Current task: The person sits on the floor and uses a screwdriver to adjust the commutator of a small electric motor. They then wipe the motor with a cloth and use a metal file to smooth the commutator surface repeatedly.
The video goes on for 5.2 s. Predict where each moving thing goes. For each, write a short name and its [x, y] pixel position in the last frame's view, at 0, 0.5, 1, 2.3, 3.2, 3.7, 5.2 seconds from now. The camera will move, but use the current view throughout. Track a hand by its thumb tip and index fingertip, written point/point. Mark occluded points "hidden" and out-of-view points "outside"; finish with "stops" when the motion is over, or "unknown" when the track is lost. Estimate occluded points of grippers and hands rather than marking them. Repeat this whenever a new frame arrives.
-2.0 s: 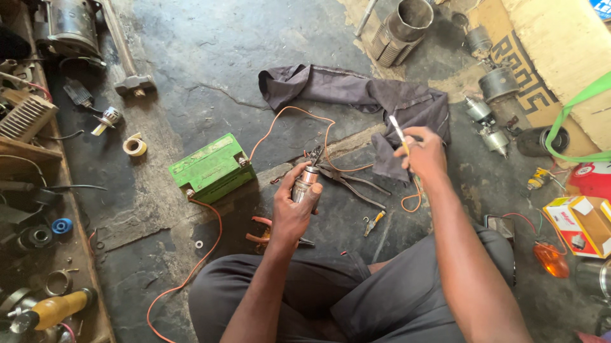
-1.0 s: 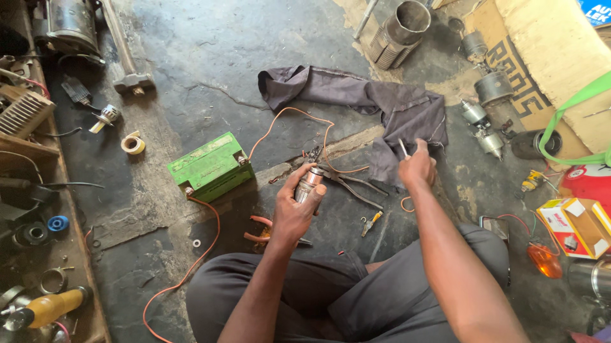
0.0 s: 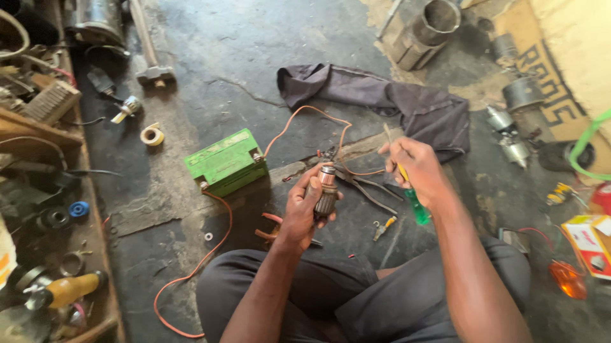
green-handled screwdriver: [407, 181] [399, 182] [401, 182] [393, 177] [394, 175] [396, 177] [398, 182]
left hand: [315, 178]/[329, 165] [290, 177]/[323, 164] [296, 181]/[323, 165] [304, 191]/[332, 170] [310, 192]/[332, 169] [317, 201]/[330, 168] [339, 202]/[329, 165]
right hand: [392, 148]/[384, 155] [354, 181]/[354, 168] [357, 181]/[355, 169] [361, 179]/[361, 168] [364, 182]/[360, 170] [364, 183]/[359, 172] [360, 181]/[361, 168]

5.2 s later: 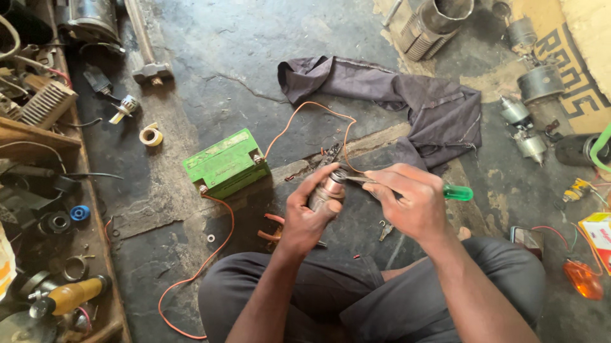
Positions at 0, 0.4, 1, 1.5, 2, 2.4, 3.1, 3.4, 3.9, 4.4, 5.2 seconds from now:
green-handled screwdriver: [409, 187] [398, 190] [397, 193] [395, 188] [394, 188] [393, 188] [391, 187] [392, 188] [392, 183] stops
left hand: [345, 206]/[335, 166] [325, 197]/[324, 160] [328, 200]/[330, 167] [330, 200]/[327, 165] [331, 201]/[328, 164] [331, 202]/[329, 162] [332, 201]/[328, 161] [331, 201]/[330, 163] [331, 202]/[330, 164] stops
right hand: [368, 185]/[369, 171] [370, 182]/[364, 171] [368, 186]/[359, 177] [361, 182]/[358, 174] stops

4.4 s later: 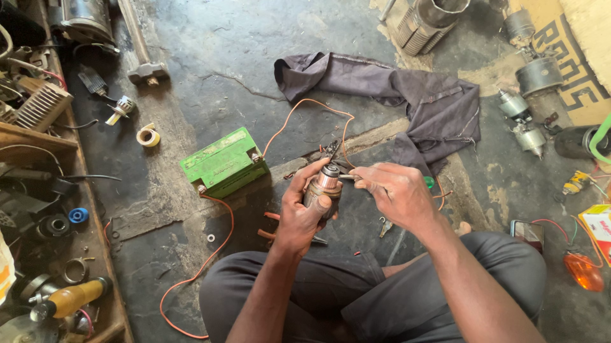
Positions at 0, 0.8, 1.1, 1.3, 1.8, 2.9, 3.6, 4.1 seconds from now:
green-handled screwdriver: [390, 180] [392, 180] [393, 180] [394, 179] [395, 179] [398, 180] stops
left hand: [330, 201]/[327, 161] [330, 204]/[324, 160] [330, 203]/[329, 163] [331, 205]/[326, 160] [330, 202]/[329, 163] [327, 200]/[332, 163] [322, 200]/[323, 162] [314, 199]/[320, 154]
right hand: [360, 179]/[354, 169] [364, 180]/[355, 169] [364, 180]/[355, 169] [364, 179]/[357, 169] [364, 180]/[358, 170] [366, 180]/[359, 171] [370, 179]/[361, 168] [375, 184]/[364, 172]

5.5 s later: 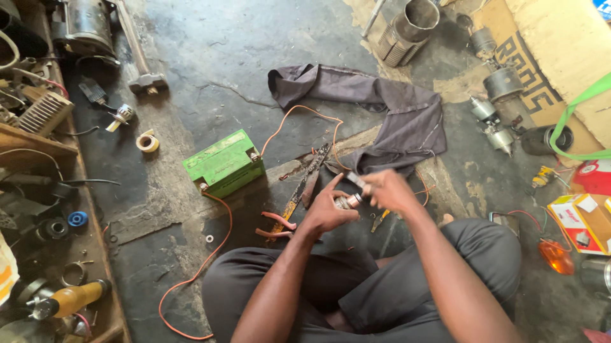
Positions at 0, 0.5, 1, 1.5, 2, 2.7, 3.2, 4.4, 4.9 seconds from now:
small motor armature with copper commutator: [344, 203] [342, 210] [339, 211] [339, 208] [338, 208] [333, 199] [325, 189] [322, 197] [295, 184]
green-handled screwdriver: [387, 191] [394, 195] [403, 189] [393, 177] [404, 174] [407, 176] [380, 177] [372, 175] [380, 186]
grey cloth: [396, 100] [398, 104] [398, 105] [393, 104] [396, 104] [398, 98] [397, 98] [380, 100] [380, 100]
left hand: [356, 218]/[343, 179] [348, 223]/[343, 201] [345, 225]/[339, 196] [347, 221]/[341, 197] [344, 221]/[341, 201] [346, 208]/[336, 192] [336, 192]/[332, 168] [310, 189]/[329, 167] [277, 179]/[292, 148]
right hand: [367, 189]/[357, 178] [364, 192]/[357, 189] [372, 186]/[364, 181] [365, 187]/[353, 185] [372, 179]/[365, 175] [374, 166]/[366, 161] [368, 165]/[363, 158] [356, 171]/[366, 154] [345, 163]/[351, 149]

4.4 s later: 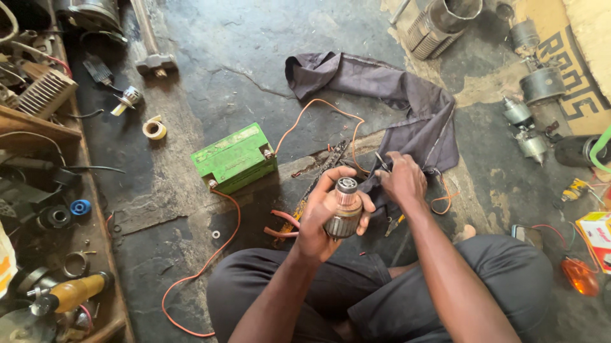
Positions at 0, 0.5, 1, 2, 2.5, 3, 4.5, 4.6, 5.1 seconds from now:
small motor armature with copper commutator: [344, 207] [314, 189] [270, 179] [260, 180] [233, 174] [199, 195] [223, 189] [223, 186] [228, 196]
green-handled screwdriver: [393, 176] [401, 189] stops
left hand: [331, 198]/[353, 173] [296, 184]/[313, 149] [293, 181]/[266, 148] [277, 186]/[247, 154] [253, 167]/[210, 158] [225, 189]/[194, 180] [239, 192]/[230, 184] [242, 191]/[231, 181] [245, 198]/[235, 189]
right hand: [377, 172]/[389, 154] [367, 163]/[373, 149] [335, 218]/[321, 209] [305, 209]/[294, 201] [323, 209]/[322, 204] [334, 174]/[346, 147] [540, 183]/[564, 166] [547, 228]/[563, 229] [497, 255]/[548, 245]

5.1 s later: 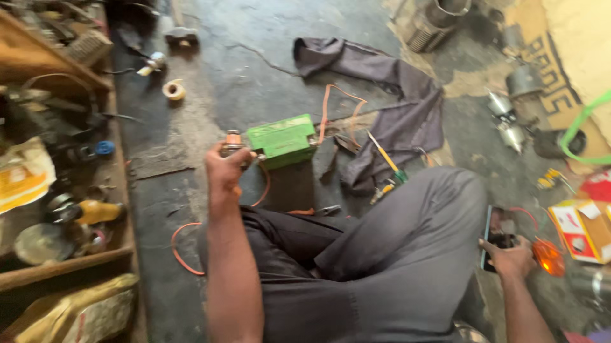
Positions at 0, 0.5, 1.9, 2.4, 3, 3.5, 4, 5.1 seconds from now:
small motor armature with copper commutator: [233, 146] [236, 146] [256, 140] [277, 135] [271, 130] [275, 135] stops
flat metal file blade with worn yellow paint: hidden hidden [581, 222] [371, 141] [346, 185] [334, 192] [336, 194] [336, 200]
left hand: [247, 150]/[240, 142] [252, 151]/[245, 144] [271, 150]/[252, 125] [275, 145]/[279, 123] [265, 112]/[265, 92] [271, 112]/[274, 114] stops
right hand: [474, 237]/[523, 231] [481, 237]/[527, 229] [538, 202]/[550, 194] [366, 148]/[359, 110] [331, 177]/[324, 143] [330, 198]/[318, 158] [331, 200]/[317, 162] [331, 206]/[315, 170]

